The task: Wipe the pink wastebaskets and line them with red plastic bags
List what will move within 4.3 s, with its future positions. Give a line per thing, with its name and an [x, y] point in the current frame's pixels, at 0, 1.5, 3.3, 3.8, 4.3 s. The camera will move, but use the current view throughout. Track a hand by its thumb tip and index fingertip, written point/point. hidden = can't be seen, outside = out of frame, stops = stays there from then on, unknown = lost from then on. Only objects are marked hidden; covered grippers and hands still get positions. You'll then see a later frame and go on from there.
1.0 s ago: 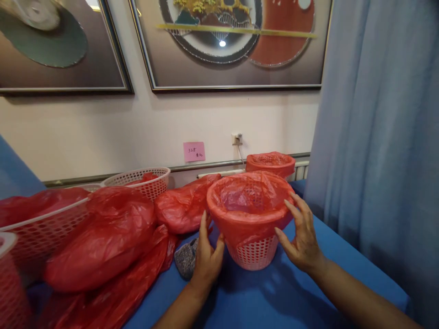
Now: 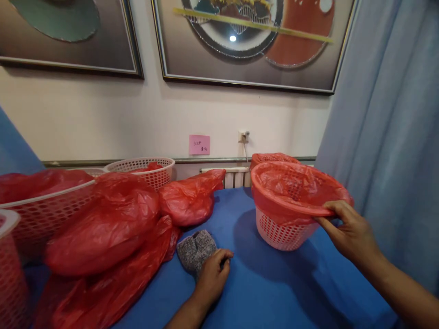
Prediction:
pink wastebasket: [292, 208] [225, 181] [233, 178] stops
red plastic liner bag: [297, 189] [227, 166] [235, 172] stops
pink wastebasket: [10, 272] [10, 272] outside [120, 292] [273, 238]
filled red plastic bag: outside outside outside [90, 277] [276, 242]
left hand: [228, 261]/[235, 260] [224, 272]/[232, 270] outside unknown
right hand: [318, 214]/[321, 212] [239, 177]/[239, 172] [229, 268]/[223, 269] [228, 264]/[223, 265] [333, 242]/[320, 210]

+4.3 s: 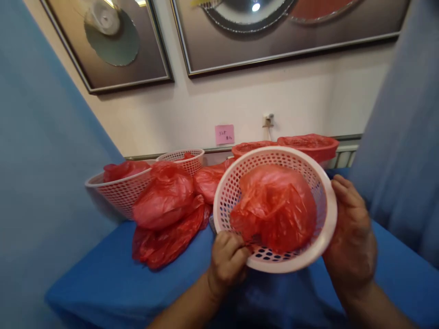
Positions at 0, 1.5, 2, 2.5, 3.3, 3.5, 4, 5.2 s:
pink wastebasket: [276, 208] [274, 219] [272, 219] [275, 213] [294, 208] [283, 174] [267, 177] [271, 198]
filled red plastic bag: [274, 210] hidden hidden [99, 244] [157, 208] stops
gray cleaning cloth: [230, 233] [230, 233] [230, 233] [230, 233] [230, 233] [230, 233] [233, 241] [269, 213]
right hand: [344, 218]/[335, 186] [277, 249]/[265, 234] [276, 245]/[266, 233] [279, 238]/[271, 231] [250, 305]/[233, 302] [240, 271]/[230, 263] [235, 248]/[228, 237] [267, 235]/[265, 219]

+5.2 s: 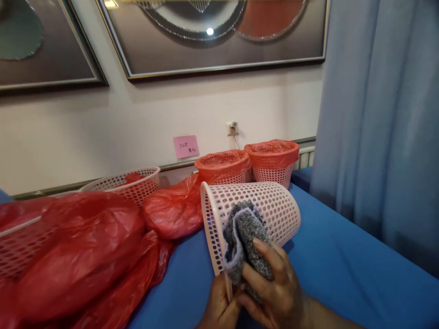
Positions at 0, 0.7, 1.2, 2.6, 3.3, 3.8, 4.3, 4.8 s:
pink wastebasket: [248, 219] [238, 224] stops
gray cleaning cloth: [247, 245] [276, 218] [294, 217] [285, 219] [271, 228] [259, 251] [277, 227] [284, 223]
left hand: [246, 287]/[249, 263] [248, 277]/[254, 254] [247, 284]/[261, 257] [245, 287]/[262, 262] [244, 277]/[250, 254] [253, 297]/[267, 263] [252, 289]/[265, 261] [246, 277]/[254, 261]
right hand: [248, 288]/[241, 266] [273, 228]/[278, 207] [287, 211]/[289, 204] [285, 223]/[288, 211] [276, 238]/[276, 221] [266, 282]/[256, 268] [279, 238]/[279, 220] [285, 229]/[286, 214]

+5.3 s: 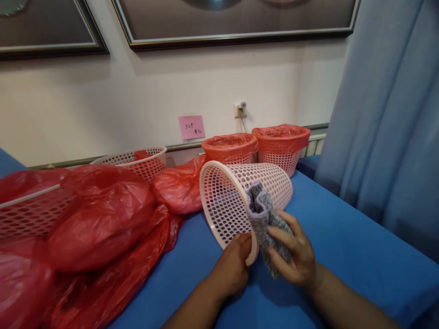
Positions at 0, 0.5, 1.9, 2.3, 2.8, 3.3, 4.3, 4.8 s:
gray cleaning cloth: [266, 224] [279, 203] [296, 202] [258, 225] [279, 206] hidden hidden [281, 204]
left hand: [253, 259]/[269, 236] [250, 254]/[268, 237] [248, 259]/[264, 239] [250, 248]/[255, 232] [246, 260]/[262, 239] [248, 256]/[265, 244] [253, 251]/[263, 236] [249, 251]/[267, 238]
right hand: [272, 246]/[265, 229] [282, 216]/[282, 199] [294, 196]/[297, 189] [270, 244]/[261, 230] [282, 217]/[283, 199] unknown

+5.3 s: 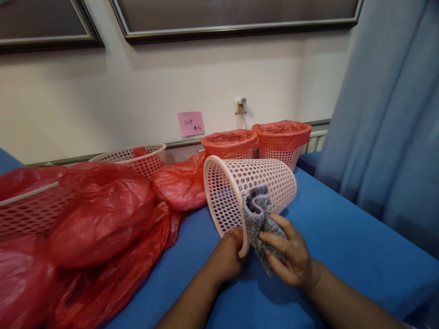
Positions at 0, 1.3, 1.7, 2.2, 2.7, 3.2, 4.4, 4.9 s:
gray cleaning cloth: [262, 223] [295, 202] [262, 222] [300, 201] [271, 207] [268, 211] [281, 202] [269, 210]
left hand: [251, 252]/[264, 235] [250, 251]/[266, 234] [257, 253]/[263, 231] [242, 257]/[257, 236] [244, 248]/[262, 227] [248, 249]/[264, 232] stops
right hand: [273, 247]/[261, 234] [296, 196]/[296, 188] [274, 252]/[260, 242] [301, 194]/[303, 187] [279, 219]/[277, 200] [277, 231]/[269, 215] [286, 209]/[285, 194] [279, 229]/[271, 214]

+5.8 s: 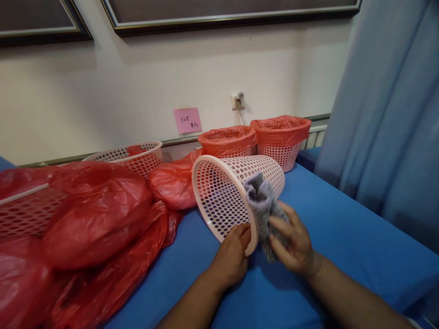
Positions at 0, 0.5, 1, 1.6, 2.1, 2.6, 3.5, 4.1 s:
pink wastebasket: [237, 194] [241, 197] [247, 189] [235, 193] [240, 194] [245, 190] [240, 191] [239, 193]
gray cleaning cloth: [265, 211] [292, 198] [247, 226] [273, 203] [290, 199] [260, 219] [260, 218] [271, 206]
left hand: [246, 253]/[262, 230] [247, 251]/[264, 236] [247, 242]/[251, 228] [244, 246]/[256, 233] [244, 248]/[259, 235] [250, 248]/[257, 232] [247, 247]/[262, 231] [246, 249]/[259, 232]
right hand: [275, 232]/[268, 214] [292, 194]/[292, 185] [267, 248]/[250, 240] [276, 217]/[273, 199] [289, 195]/[289, 187] [272, 249]/[257, 239] [270, 240]/[260, 224] [278, 221]/[273, 205]

